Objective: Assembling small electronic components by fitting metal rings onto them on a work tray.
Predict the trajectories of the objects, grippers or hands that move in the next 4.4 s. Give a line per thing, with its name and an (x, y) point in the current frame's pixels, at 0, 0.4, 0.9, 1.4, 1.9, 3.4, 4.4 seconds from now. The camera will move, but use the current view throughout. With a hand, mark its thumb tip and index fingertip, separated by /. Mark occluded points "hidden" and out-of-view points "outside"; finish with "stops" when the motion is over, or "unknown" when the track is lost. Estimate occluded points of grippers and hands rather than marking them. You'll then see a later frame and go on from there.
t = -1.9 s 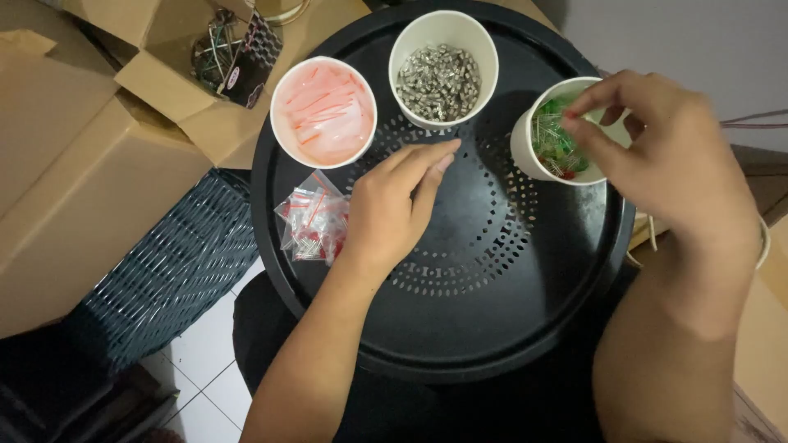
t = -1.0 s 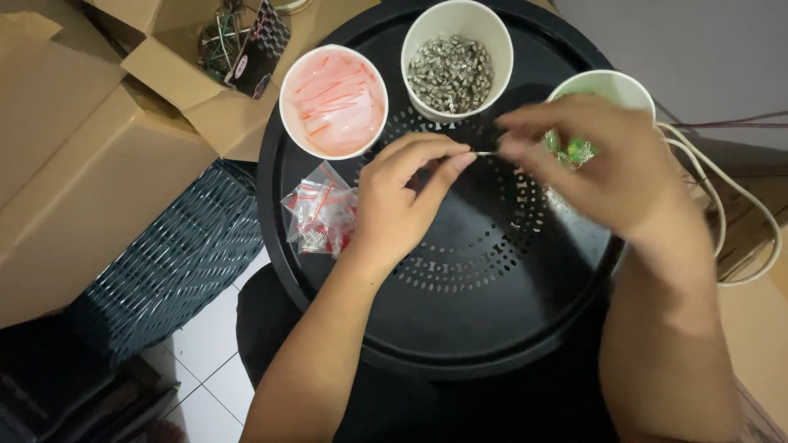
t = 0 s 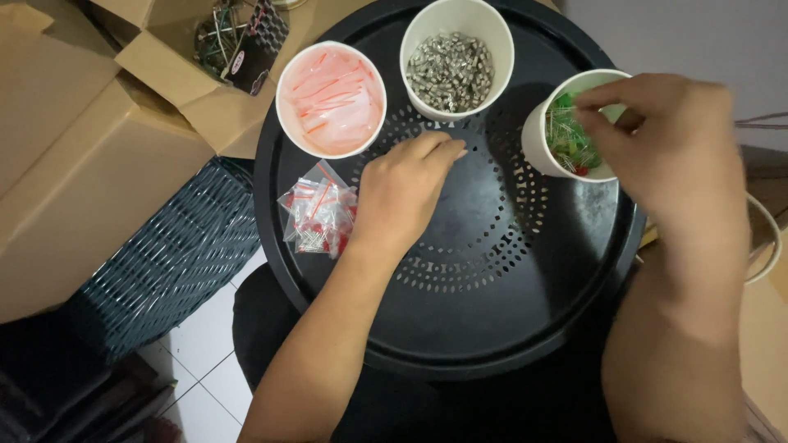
left hand: (450, 159)/(458, 145) (457, 166)/(471, 144) (460, 171)/(473, 151) (465, 170)/(474, 154) (465, 171)/(473, 155) (468, 170)/(480, 156) (472, 160)/(479, 142)
right hand: (588, 114)/(583, 106) (566, 137)/(581, 132) (593, 140)/(585, 142) (575, 139)/(578, 142) (600, 121)/(608, 118) (608, 144)/(596, 105) (574, 123)/(575, 125)

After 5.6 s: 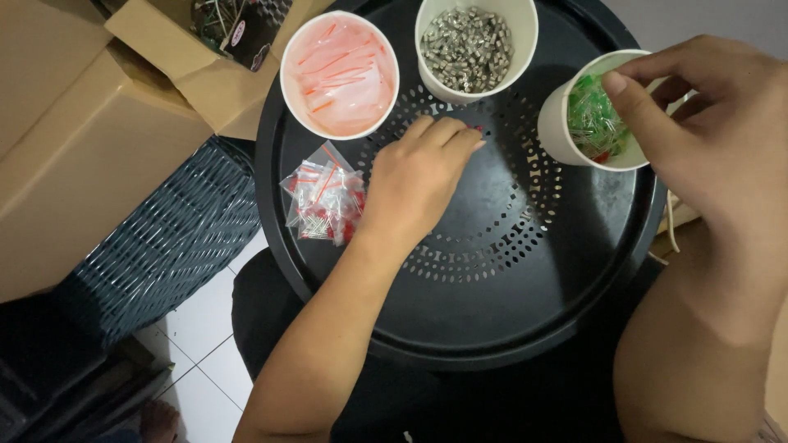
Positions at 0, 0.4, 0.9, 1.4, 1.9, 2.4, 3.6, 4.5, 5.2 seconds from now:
red LED with wire legs: hidden hidden hidden hidden hidden hidden hidden (611, 83) (509, 134)
left hand: (473, 142)/(472, 141) (485, 148)/(495, 122) (495, 156)/(494, 130) (495, 157)/(494, 133) (496, 157)/(495, 134) (494, 157)/(495, 137) (493, 156)/(494, 124) (494, 153)/(498, 125) (502, 151)/(505, 136)
right hand: (615, 76)/(619, 75) (582, 115)/(581, 103) (607, 109)/(588, 88) (598, 118)/(598, 143) (591, 118)/(609, 141) (592, 114)/(622, 138) (602, 122)/(600, 131) (626, 66)/(635, 68) (534, 136)/(520, 125)

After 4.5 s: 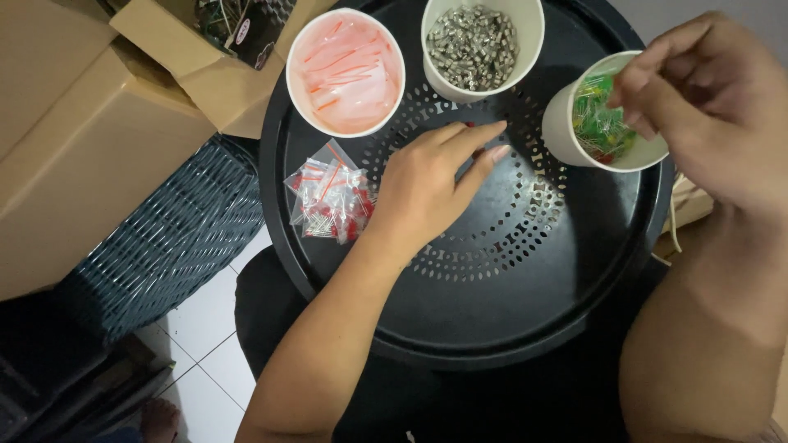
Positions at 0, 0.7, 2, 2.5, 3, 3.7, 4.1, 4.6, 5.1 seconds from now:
red LED with wire legs: (617, 84) (515, 134) hidden hidden hidden hidden hidden hidden hidden
red LED with wire legs: hidden hidden hidden hidden hidden hidden hidden (602, 102) (622, 106)
left hand: (499, 153)/(504, 125) (508, 151)/(511, 136) (465, 143)/(491, 131) (465, 150)/(512, 122) (499, 149)/(507, 126) stops
right hand: (632, 67)/(641, 69) (540, 136)/(526, 125) (612, 44)/(621, 30) (595, 129)/(584, 133) (593, 141)/(590, 121) (593, 131)/(583, 126) (586, 132)/(581, 132) (608, 105)/(618, 104) (623, 83)/(632, 78)

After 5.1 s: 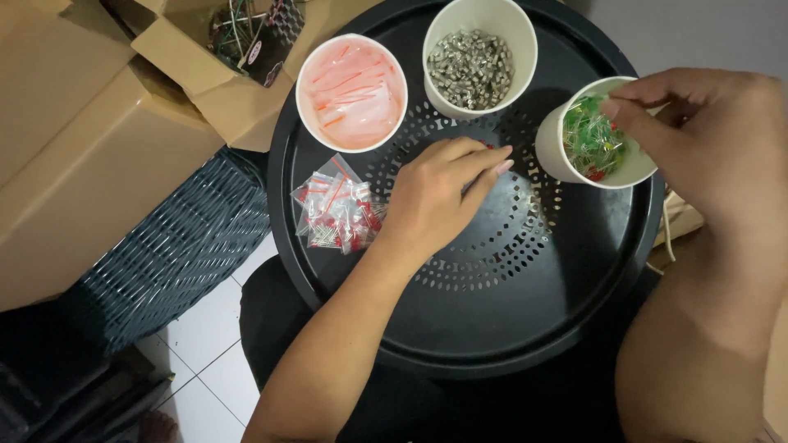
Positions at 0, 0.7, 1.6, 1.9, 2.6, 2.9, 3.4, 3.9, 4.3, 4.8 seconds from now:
red LED with wire legs: (613, 124) (518, 154) hidden hidden hidden hidden hidden hidden hidden hidden
red LED with wire legs: hidden hidden hidden hidden hidden hidden hidden hidden (596, 101) (577, 109)
left hand: (500, 167)/(511, 150) (514, 167)/(509, 151) (463, 161)/(478, 174) (463, 159)/(481, 180) (489, 175)/(509, 157) (483, 166)/(513, 142) (511, 170)/(512, 147) (513, 170)/(511, 146) (511, 168)/(512, 144) (501, 158)/(509, 143)
right hand: (613, 103)/(622, 98) (535, 148)/(546, 140) (653, 44)/(659, 49) (644, 45)/(651, 53) (645, 52)/(656, 57) (596, 153)/(576, 141) (602, 150)/(595, 167) (600, 112)/(592, 114) (600, 101)/(615, 95) (591, 110)/(595, 102)

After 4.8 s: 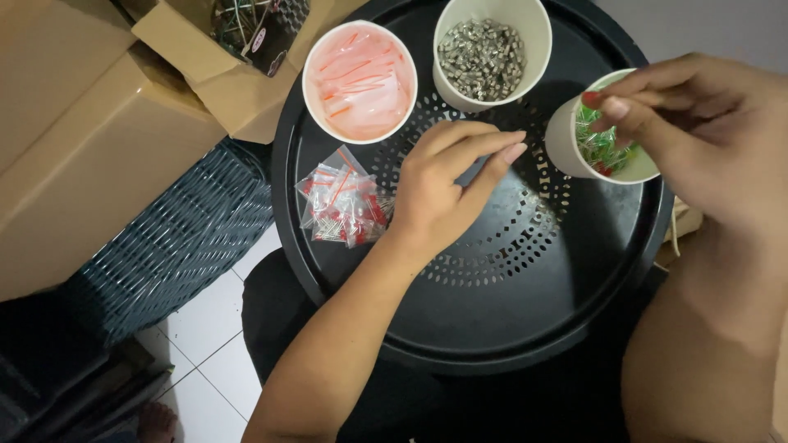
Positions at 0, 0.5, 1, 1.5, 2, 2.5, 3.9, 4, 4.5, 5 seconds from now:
red LED with wire legs: (592, 100) (528, 148) hidden hidden hidden hidden hidden hidden hidden hidden
red LED with wire legs: hidden hidden hidden hidden hidden hidden (583, 128) (591, 122) (552, 142) (527, 146)
left hand: (513, 150)/(521, 134) (521, 156)/(521, 143) (506, 166)/(514, 159) (477, 162)/(497, 179) (475, 171)/(522, 148) (490, 174)/(523, 156) (513, 168)/(526, 157) (513, 167)/(528, 157) (532, 164)/(526, 130) (520, 154)/(522, 146)
right hand: (606, 101)/(610, 92) (542, 148)/(546, 143) (667, 58)/(626, 89) (629, 87)/(642, 99) (603, 151)/(594, 126) (603, 120)/(603, 110) (596, 121)/(605, 115) (603, 111)/(614, 110) (577, 134)/(595, 120) (555, 144)/(575, 132)

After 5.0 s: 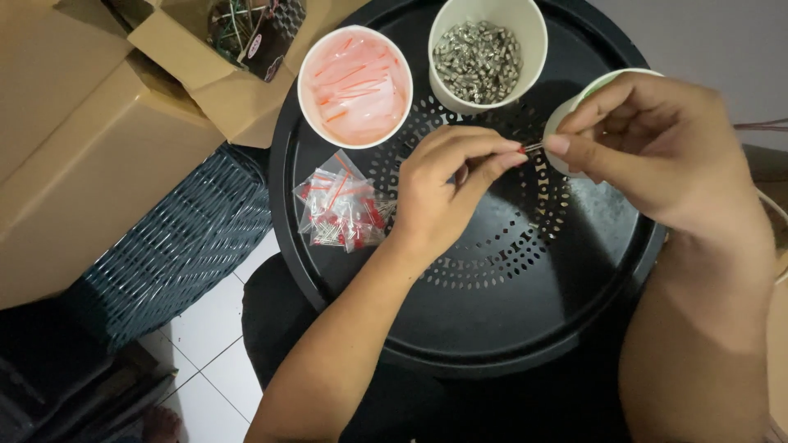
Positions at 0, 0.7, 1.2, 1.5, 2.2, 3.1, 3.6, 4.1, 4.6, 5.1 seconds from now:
red LED with wire legs: (523, 149) (503, 177) (514, 174) (521, 172) hidden hidden hidden hidden hidden hidden
red LED with wire legs: hidden hidden hidden hidden hidden hidden hidden hidden (597, 137) (559, 143)
left hand: (516, 157)/(518, 149) (503, 179)/(513, 160) (481, 186)/(540, 151) (498, 167)/(532, 140) (514, 174)/(533, 140) (515, 175)/(532, 143) (516, 175)/(532, 143) (515, 175)/(531, 143) (514, 172)/(531, 142) (534, 175)/(523, 144)
right hand: (551, 147)/(572, 135) (694, 33)/(705, 38) (593, 136)/(594, 131) (592, 138)/(593, 146) (624, 106)/(633, 109) (606, 125)/(605, 124) (614, 106)/(618, 105) (611, 101)/(616, 103) (608, 116)/(611, 97) (572, 136)/(589, 123)

